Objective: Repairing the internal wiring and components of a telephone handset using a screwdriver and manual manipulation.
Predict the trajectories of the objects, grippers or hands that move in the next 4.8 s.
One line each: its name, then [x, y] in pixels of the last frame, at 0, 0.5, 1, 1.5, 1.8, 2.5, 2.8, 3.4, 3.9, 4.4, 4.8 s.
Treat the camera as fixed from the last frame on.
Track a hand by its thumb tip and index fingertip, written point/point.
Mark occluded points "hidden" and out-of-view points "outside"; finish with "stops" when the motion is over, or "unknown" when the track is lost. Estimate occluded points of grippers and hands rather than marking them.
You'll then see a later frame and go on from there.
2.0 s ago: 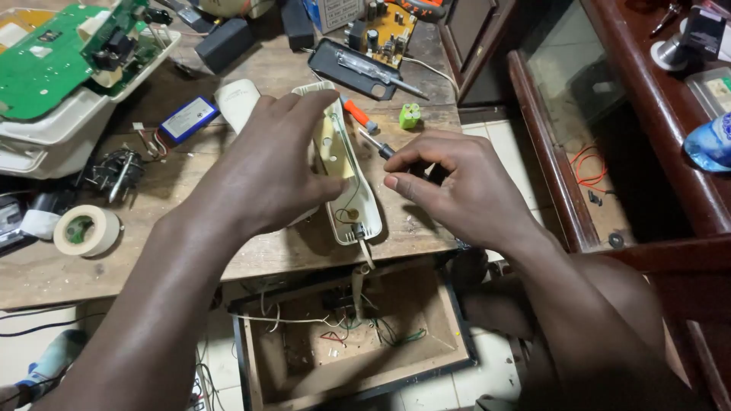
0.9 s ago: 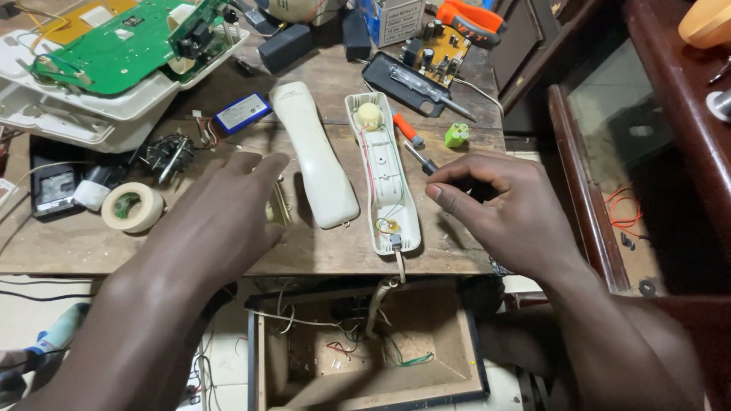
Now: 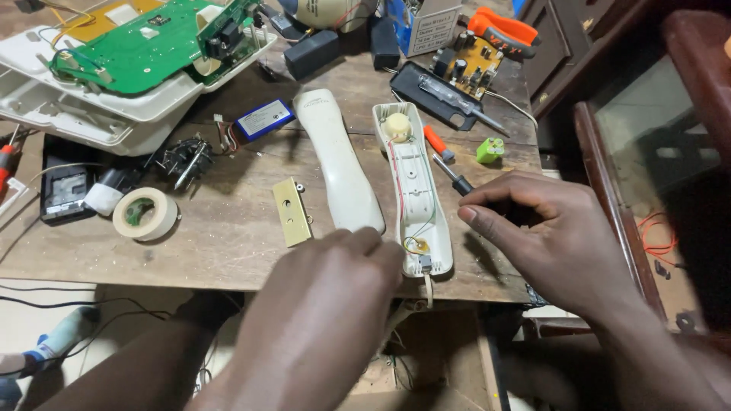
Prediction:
black-handled screwdriver: [466, 188] [466, 188] [466, 188] [466, 188] [466, 188] [466, 188] [466, 188] [466, 188] [474, 199] [497, 231] [504, 232]
left hand: [371, 293]/[376, 287] [398, 286]/[402, 283] [403, 269]/[397, 250] [409, 253]/[417, 222] [412, 250]/[416, 222] [423, 249]/[419, 225] [422, 250]/[423, 226] [422, 249]/[422, 233] [420, 244]/[421, 233] [414, 248]/[431, 240] [413, 250]/[432, 224]
right hand: [464, 212]/[462, 210] [460, 230]/[458, 230] [439, 240]/[437, 222] [449, 237]/[444, 216] [456, 248]/[452, 229] [448, 268]/[444, 250] [446, 267]/[441, 252] [447, 272]/[443, 256] [470, 219]/[484, 189] [514, 253]/[493, 230] [491, 258]/[491, 246]

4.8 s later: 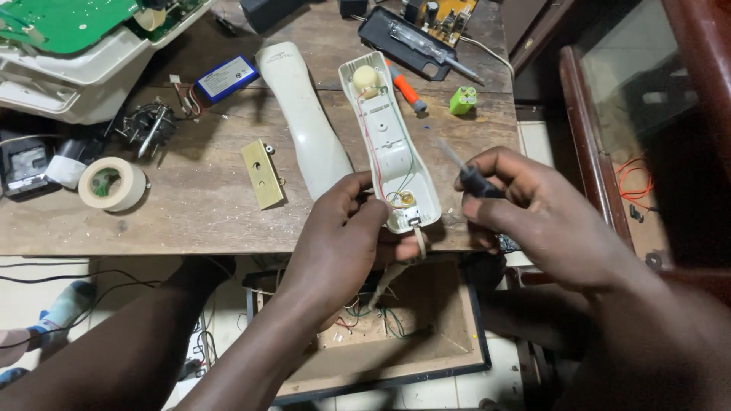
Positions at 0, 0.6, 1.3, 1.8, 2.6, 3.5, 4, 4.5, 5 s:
black-handled screwdriver: [479, 185] [462, 196] [454, 204] [445, 210] [457, 224] [449, 230] [445, 229] [453, 262] [476, 236]
cream coiled telephone cord: [392, 272] [392, 272] [392, 272] [392, 272] [403, 266] [403, 272] [405, 269] [416, 282] [397, 319]
left hand: [384, 206]/[404, 180] [386, 199]/[401, 179] [394, 206]/[399, 182] [386, 220]/[386, 191] [399, 219]/[406, 208] [398, 223]/[412, 210] [397, 222]/[416, 226] [396, 219]/[414, 215] [403, 222]/[416, 217]
right hand: [462, 210]/[463, 199] [442, 205]/[445, 226] [415, 217]/[413, 213] [412, 222]/[413, 207] [409, 238]/[410, 231] [416, 234]/[412, 238] [408, 233]/[414, 241] [433, 292]/[440, 294] [439, 266]/[439, 266]

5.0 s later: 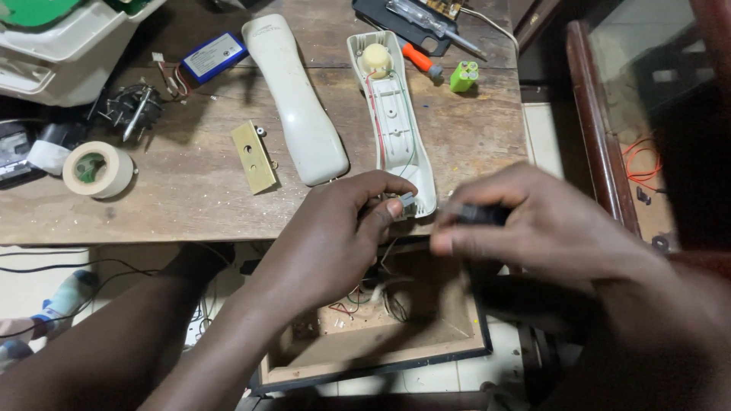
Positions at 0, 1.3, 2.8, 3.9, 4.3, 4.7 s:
black-handled screwdriver: [474, 215] [447, 202] [434, 210] [433, 209] [457, 180] [454, 172]
left hand: [398, 202]/[413, 198] [387, 202]/[397, 197] [372, 212]/[385, 196] [385, 212]/[388, 202] [396, 213]/[394, 211] [393, 214]/[396, 206]
right hand: [435, 248]/[436, 248] [410, 203]/[407, 196] [426, 212]/[424, 206] [417, 213]/[410, 197] [416, 190]/[419, 179] [415, 183]/[417, 171]

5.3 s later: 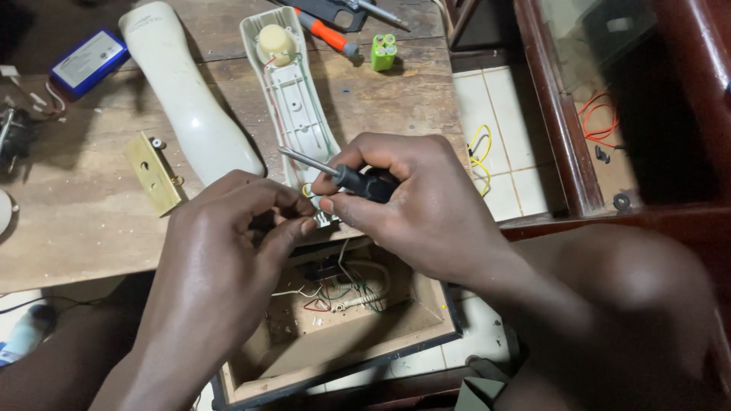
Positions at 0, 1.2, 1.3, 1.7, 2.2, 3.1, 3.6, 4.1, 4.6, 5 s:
black-handled screwdriver: [356, 182] [370, 189] [374, 187] [379, 183] [389, 165] [385, 151] [450, 85] [458, 85] [462, 75] [417, 110]
cream coiled telephone cord: [363, 299] [363, 299] [363, 299] [363, 299] [363, 299] [370, 297] [379, 287] [372, 297] [359, 325] [349, 367]
left hand: [310, 225]/[306, 218] [297, 225]/[311, 214] [297, 225]/[314, 214] [299, 222]/[306, 215] [290, 225]/[301, 220] [389, 323]/[340, 355] [370, 305]/[370, 306] [370, 311]/[357, 313] [349, 356]/[354, 353] [341, 405]/outside
right hand: [320, 199]/[322, 188] [323, 217]/[324, 208] [321, 217]/[323, 206] [320, 216]/[318, 194] [318, 199]/[317, 184] [330, 176]/[332, 166] [410, 90]/[415, 91] [440, 82]/[444, 83] [447, 93]/[446, 96] [407, 120]/[410, 97]

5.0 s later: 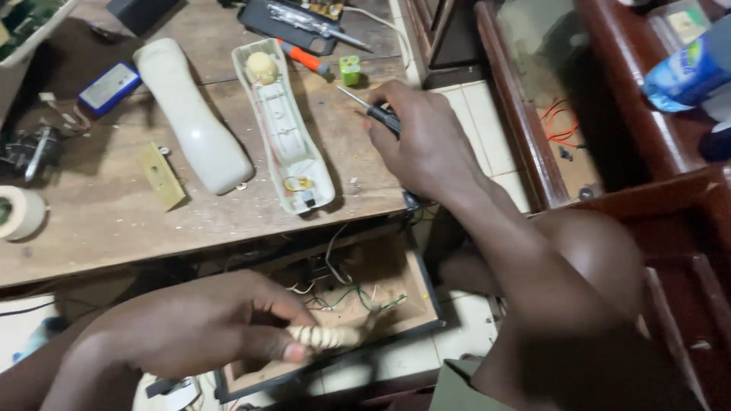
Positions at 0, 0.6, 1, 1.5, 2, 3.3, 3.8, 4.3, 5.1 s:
black-handled screwdriver: [384, 118] [359, 126] stops
cream coiled telephone cord: [329, 337] [299, 331] [291, 270] [292, 260] [294, 265] [348, 257] [345, 265] [343, 274] [336, 268]
left hand: [315, 352]/[286, 365] [267, 348]/[295, 364] [286, 268]/[292, 313] [176, 294]/[220, 245] [221, 239]/[248, 215] [288, 200]/[290, 185] [266, 202]/[292, 192] [268, 212]/[290, 186] [280, 207]/[284, 221]
right hand: [367, 123]/[369, 105] [330, 94]/[345, 106] [243, 265]/[249, 236] [275, 225]/[284, 243] [255, 233]/[268, 254] [314, 219]/[316, 236] [316, 213]/[309, 221] [313, 226]/[313, 231] [301, 223]/[306, 211]

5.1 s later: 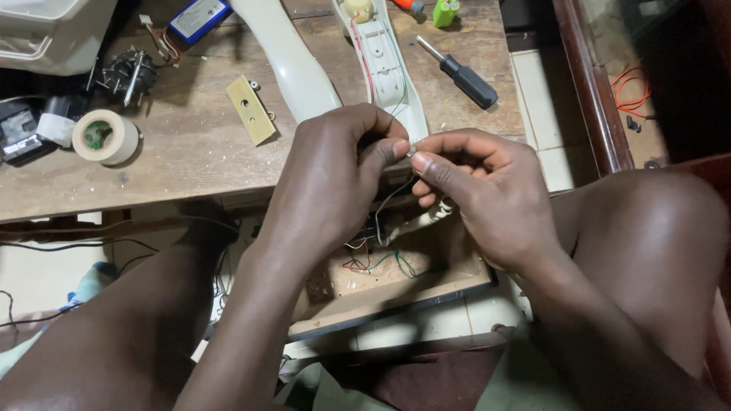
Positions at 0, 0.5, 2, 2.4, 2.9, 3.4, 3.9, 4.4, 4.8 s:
cream coiled telephone cord: [436, 213] [427, 225] [406, 223] [414, 217] [412, 217] [412, 215] stops
left hand: [401, 141]/[404, 157] [376, 162]/[393, 133] [380, 156]/[391, 140] [388, 160]/[392, 141] [390, 153]/[390, 143] [387, 154]/[390, 145] [390, 153]/[392, 143] stops
right hand: [416, 162]/[414, 152] [416, 168]/[412, 173] [411, 159]/[416, 163] [415, 175]/[414, 158] [409, 174]/[426, 165] [410, 170]/[424, 161] [410, 162]/[422, 157] [410, 166]/[430, 147] [408, 160]/[426, 139]

